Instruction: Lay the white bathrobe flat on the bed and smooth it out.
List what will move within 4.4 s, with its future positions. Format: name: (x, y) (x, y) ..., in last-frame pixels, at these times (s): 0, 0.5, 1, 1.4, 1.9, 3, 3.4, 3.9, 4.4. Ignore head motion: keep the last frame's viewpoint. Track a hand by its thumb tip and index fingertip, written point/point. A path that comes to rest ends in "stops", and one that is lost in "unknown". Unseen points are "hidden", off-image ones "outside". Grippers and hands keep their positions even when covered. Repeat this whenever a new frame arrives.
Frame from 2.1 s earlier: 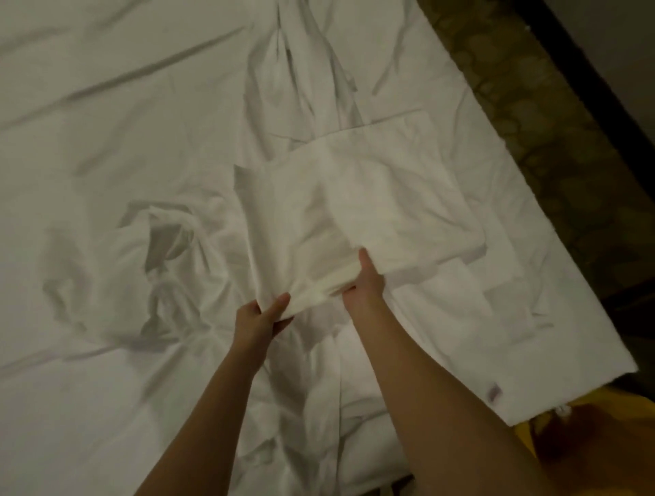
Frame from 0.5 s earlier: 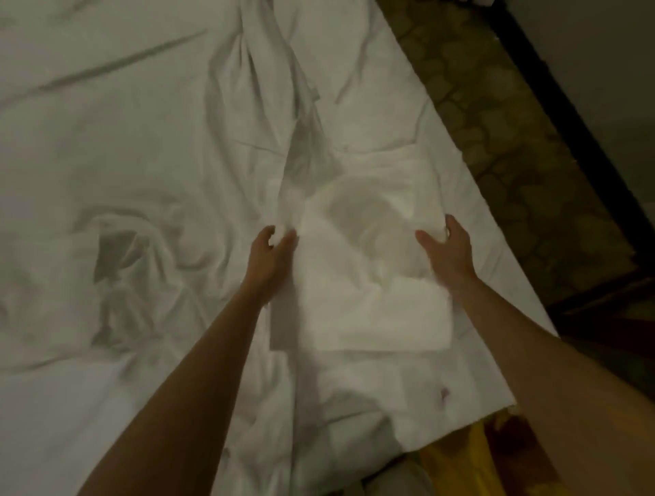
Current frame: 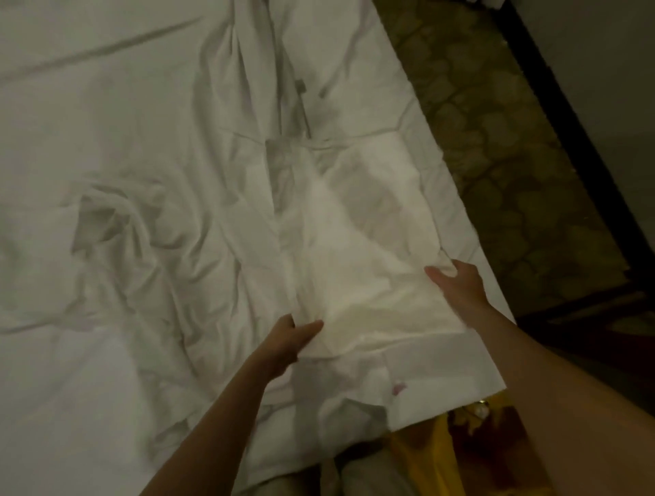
white bathrobe: (138, 276) (138, 276) (138, 276) (93, 284) (59, 291) (16, 333) (15, 311) (75, 294) (45, 304)
left hand: (322, 324)/(318, 321) (342, 378)/(331, 381) (176, 328)/(183, 320) (96, 367)/(103, 356) (90, 363)/(111, 365) outside (132, 447)/(143, 418) (90, 363)/(90, 360) (28, 332)/(40, 348)
right hand: (424, 267)/(434, 265) (448, 313)/(473, 297) (236, 302)/(237, 280) (142, 359)/(173, 326) (85, 384)/(92, 396) (103, 391)/(129, 363) (56, 374)/(91, 350) (159, 330)/(180, 318) (116, 415)/(138, 366)

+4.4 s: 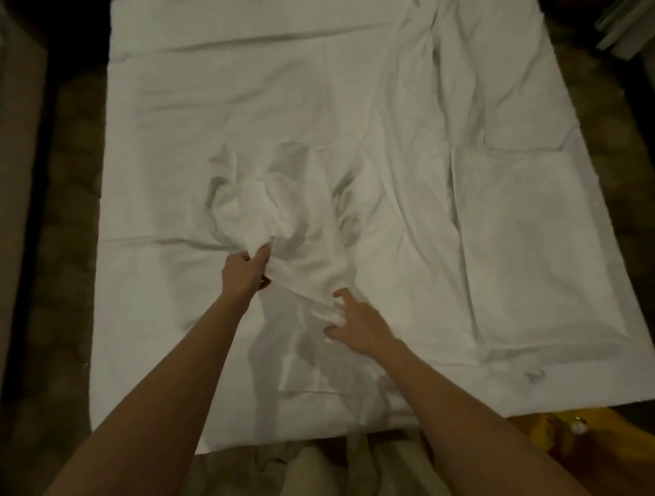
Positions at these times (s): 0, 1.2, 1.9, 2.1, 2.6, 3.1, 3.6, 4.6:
white bathrobe: (287, 225) (288, 245) (402, 218) (426, 204) (400, 201) (426, 204) (437, 205) (410, 207)
left hand: (270, 244)/(268, 260) (198, 257)/(196, 259) (372, 60)/(371, 64) (413, 52)/(415, 52) (455, 212)/(454, 204) (503, 296)/(479, 271) (511, 327)/(501, 321) (418, 296)/(426, 297)
right hand: (322, 329)/(332, 296) (365, 303)/(377, 304) (539, 152)/(538, 164) (564, 114)/(566, 120) (507, 207)/(511, 218) (530, 209)/(523, 220) (521, 287)/(518, 293) (530, 322)/(520, 331)

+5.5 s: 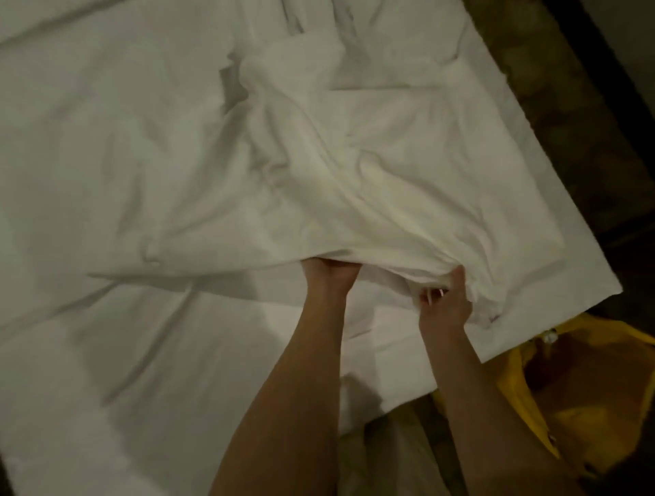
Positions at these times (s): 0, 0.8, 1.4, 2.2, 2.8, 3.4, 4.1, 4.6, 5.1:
white bathrobe: (307, 194) (291, 202) (276, 217) (235, 236) (281, 220) (251, 243) (210, 310) (211, 340) (201, 297)
left hand: (311, 219)/(335, 204) (193, 265)/(194, 260) (156, 309)/(152, 299) (80, 171)/(81, 163) (137, 250)/(124, 258) (74, 309)/(80, 304) outside/(9, 466) (27, 466)/(23, 454) (32, 310)/(35, 300)
right hand: (452, 264)/(449, 266) (403, 255)/(409, 255) (248, 310)/(248, 312) (221, 353)/(228, 357) (178, 288)/(184, 319) (161, 325)/(166, 328) (144, 433)/(153, 437) outside (76, 280)/(80, 281)

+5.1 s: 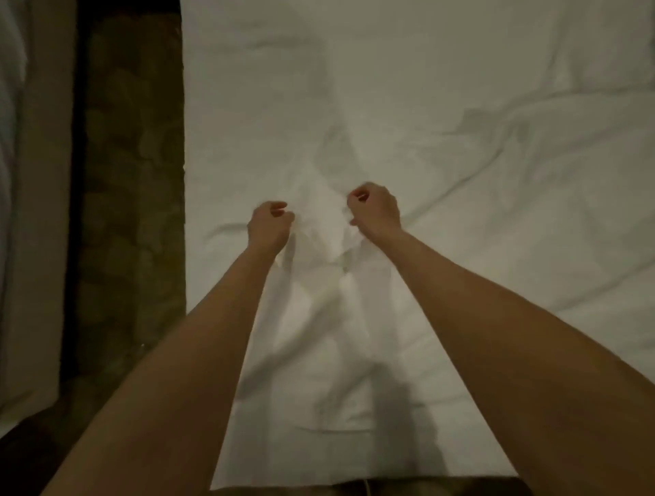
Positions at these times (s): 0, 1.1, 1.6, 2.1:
white bathrobe: (481, 266) (357, 195) (384, 203) (453, 243)
left hand: (290, 212)/(285, 204) (247, 88)/(243, 96) (245, 139)/(239, 142) (256, 272)/(231, 268)
right hand: (350, 200)/(346, 202) (290, 57)/(289, 61) (284, 165)/(282, 136) (293, 282)/(300, 273)

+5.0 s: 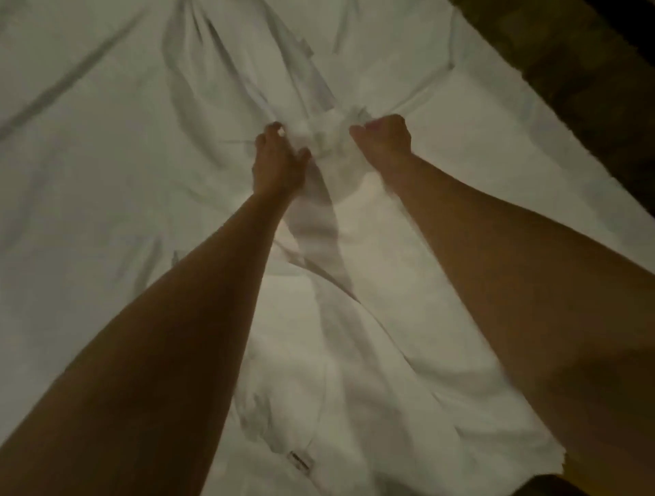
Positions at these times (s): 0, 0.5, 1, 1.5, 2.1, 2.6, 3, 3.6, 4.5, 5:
white bathrobe: (333, 307) (339, 281) (335, 287) (358, 318) (366, 342) (351, 347) (358, 355) (375, 320) (313, 333) (319, 317)
left hand: (305, 150)/(283, 131) (291, 91)/(279, 107) (340, 175)/(318, 132) (468, 361)/(450, 301) (501, 429)/(509, 402) (405, 425)/(408, 405) (466, 480)/(454, 454) outside/(516, 469) (240, 289)/(230, 280) (257, 197)/(245, 179)
right hand: (347, 127)/(350, 139) (343, 72)/(343, 76) (362, 129)/(372, 117) (457, 305)/(459, 307) (554, 468)/(548, 459) (446, 432)/(458, 413) (458, 458)/(476, 486) (558, 451)/(556, 442) (307, 256)/(278, 218) (313, 125)/(319, 159)

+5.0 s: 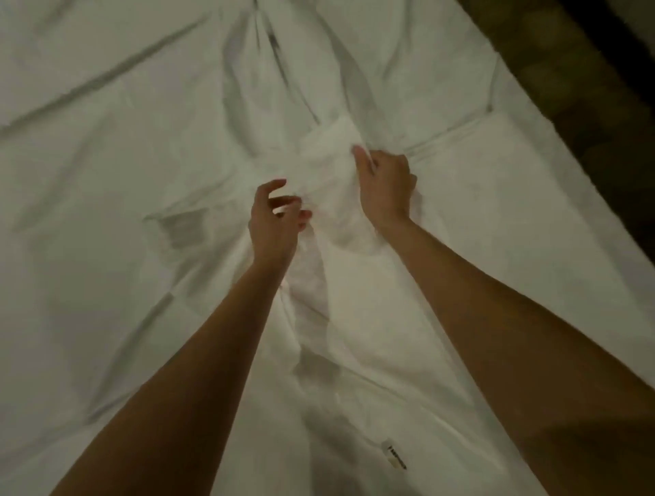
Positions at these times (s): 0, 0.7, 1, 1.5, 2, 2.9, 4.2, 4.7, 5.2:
white bathrobe: (338, 327) (334, 304) (334, 309) (344, 346) (340, 362) (333, 367) (322, 321) (330, 328) (347, 343)
left hand: (294, 204)/(286, 185) (278, 204)/(268, 185) (263, 325)/(257, 315) (269, 468)/(260, 483) outside (231, 453)/(226, 448) (187, 257)/(187, 259) (230, 406)/(225, 415) outside
right hand: (359, 146)/(360, 177) (396, 136)/(404, 129) (328, 258)/(331, 221) (382, 409)/(382, 418) outside (239, 457)/(238, 457) (206, 248)/(195, 217) (235, 393)/(231, 357) outside

